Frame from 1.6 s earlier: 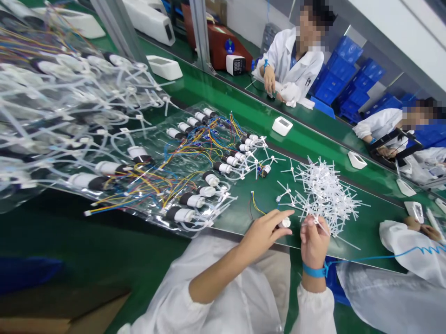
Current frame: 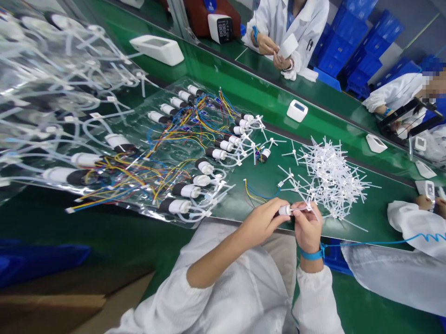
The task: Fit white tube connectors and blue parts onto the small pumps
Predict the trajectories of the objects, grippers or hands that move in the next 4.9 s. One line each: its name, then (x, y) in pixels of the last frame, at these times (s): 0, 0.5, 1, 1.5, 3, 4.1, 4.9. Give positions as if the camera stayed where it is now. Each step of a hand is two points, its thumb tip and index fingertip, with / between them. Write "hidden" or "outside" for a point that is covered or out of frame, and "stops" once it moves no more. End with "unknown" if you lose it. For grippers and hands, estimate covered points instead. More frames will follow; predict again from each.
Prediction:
right hand: (294, 210)/(300, 211) (292, 209)/(300, 210) (291, 209)/(300, 209) (289, 209)/(299, 212) (286, 212)/(287, 211) stops

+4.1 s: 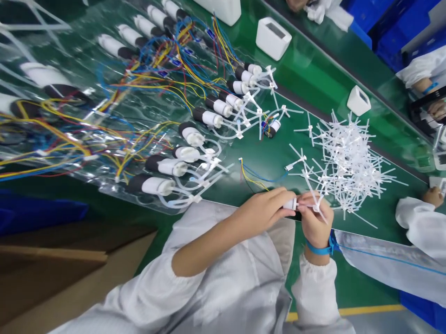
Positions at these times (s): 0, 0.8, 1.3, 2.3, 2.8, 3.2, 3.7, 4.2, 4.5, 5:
white tube connector: (316, 207) (319, 196) (318, 201) (314, 203) (311, 202) (310, 204) (305, 206) (305, 198) (310, 196) (310, 197)
small blue and silver valve: (289, 168) (289, 168) (289, 168) (289, 168) (289, 168) (289, 168) (290, 171) (292, 172) (300, 179) (295, 178)
left hand: (294, 209)/(292, 207) (299, 210)/(298, 202) (298, 210)/(298, 199) (294, 211)/(297, 196) unknown
right hand: (297, 205)/(298, 206) (298, 204)/(299, 203) (299, 202)/(304, 193) (315, 198)/(316, 177) (313, 192)/(313, 183) (310, 193)/(310, 183) (308, 196)/(309, 188) (305, 199)/(305, 196) (303, 197)/(309, 184) (310, 197)/(310, 182)

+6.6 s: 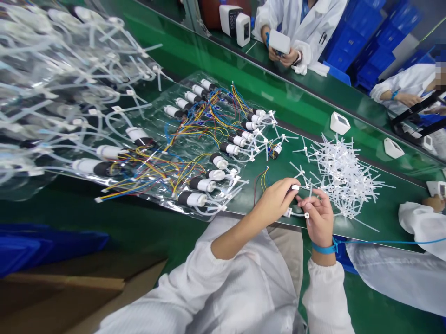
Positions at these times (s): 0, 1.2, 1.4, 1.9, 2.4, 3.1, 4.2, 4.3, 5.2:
white tube connector: (307, 214) (306, 221) (306, 224) (305, 225) (304, 224) (306, 223) (306, 226) (306, 227) (303, 231)
small blue and silver valve: (295, 187) (298, 194) (299, 197) (299, 197) (298, 198) (298, 195) (298, 199) stops
left hand: (295, 189)/(300, 188) (299, 197)/(302, 200) (299, 198)/(302, 202) (298, 198)/(299, 204) (297, 198)/(299, 205) (299, 196)/(302, 197) (298, 199)/(300, 200) stops
right hand: (307, 202)/(312, 191) (307, 199)/(304, 199) (304, 200)/(303, 200) (304, 200)/(303, 202) (304, 200)/(302, 203) (303, 201)/(303, 200) (304, 202)/(301, 202) stops

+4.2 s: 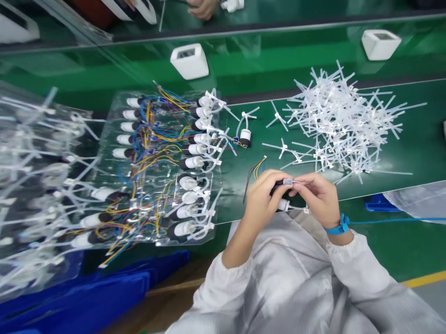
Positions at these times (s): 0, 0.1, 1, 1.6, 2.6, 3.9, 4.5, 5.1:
small black and white pump with wires: (283, 205) (283, 205) (283, 205) (283, 205) (286, 210) outside outside hidden
white tube connector: (306, 210) (307, 210) (307, 213) (307, 210) (307, 212) outside outside hidden
small blue and silver valve: (287, 182) (288, 183) (289, 182) (288, 183) (285, 194) hidden hidden hidden
left hand: (288, 182)/(291, 182) (289, 184)/(292, 183) (289, 184)/(292, 184) (288, 184)/(292, 186) (300, 225)/(294, 195) outside outside (113, 166)/(94, 157)
right hand: (294, 184)/(293, 183) (295, 185)/(294, 185) (296, 185)/(295, 185) (294, 185)/(291, 188) (319, 173)/(309, 176) (320, 168)/(312, 168) (317, 169)/(309, 171) (317, 168)/(308, 172)

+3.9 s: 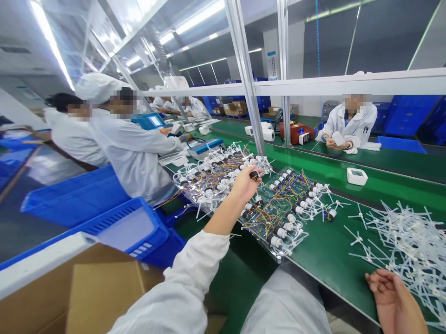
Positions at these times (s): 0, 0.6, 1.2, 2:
left hand: (258, 165)/(254, 165) (259, 179)/(254, 169) (273, 194)/(269, 188) (267, 198)/(264, 192)

